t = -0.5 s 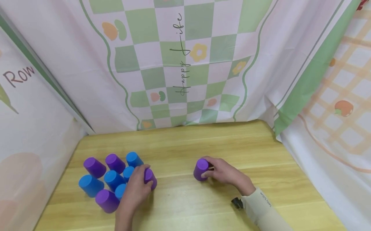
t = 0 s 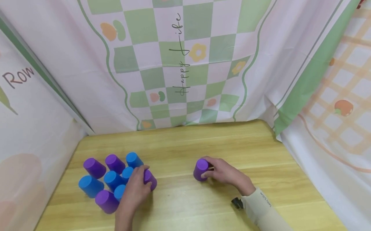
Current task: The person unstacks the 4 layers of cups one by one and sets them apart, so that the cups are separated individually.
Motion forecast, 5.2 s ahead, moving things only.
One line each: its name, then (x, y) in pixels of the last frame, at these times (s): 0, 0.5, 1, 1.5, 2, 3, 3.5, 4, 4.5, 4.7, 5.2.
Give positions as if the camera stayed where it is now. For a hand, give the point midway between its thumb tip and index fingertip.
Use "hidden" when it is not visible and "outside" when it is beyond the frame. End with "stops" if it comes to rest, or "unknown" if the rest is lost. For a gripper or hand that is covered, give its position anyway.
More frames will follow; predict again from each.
purple cup: (201, 170) (201, 170) (201, 170) (201, 170) (201, 170) (201, 170) (203, 170) (194, 171) (185, 174) (181, 178) (167, 189)
left hand: (158, 173) (159, 172) (160, 170) (163, 165) (183, 164) (210, 164) (212, 166) (203, 167) (195, 170) (191, 174) (179, 186)

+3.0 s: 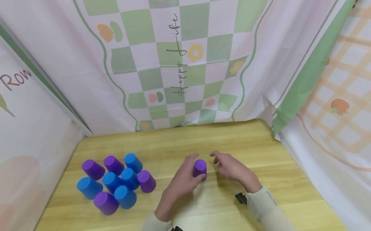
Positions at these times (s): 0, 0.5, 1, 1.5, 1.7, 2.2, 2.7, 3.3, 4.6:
purple cup: (200, 169) (201, 170) (192, 171) (184, 175) (180, 178) (166, 189) (152, 196) (142, 199) (144, 200)
left hand: (209, 164) (211, 166) (202, 167) (193, 170) (190, 174) (178, 186) (164, 193) (152, 195) (153, 197)
right hand: (223, 162) (222, 162) (219, 162) (213, 164) (214, 166) (215, 170) stops

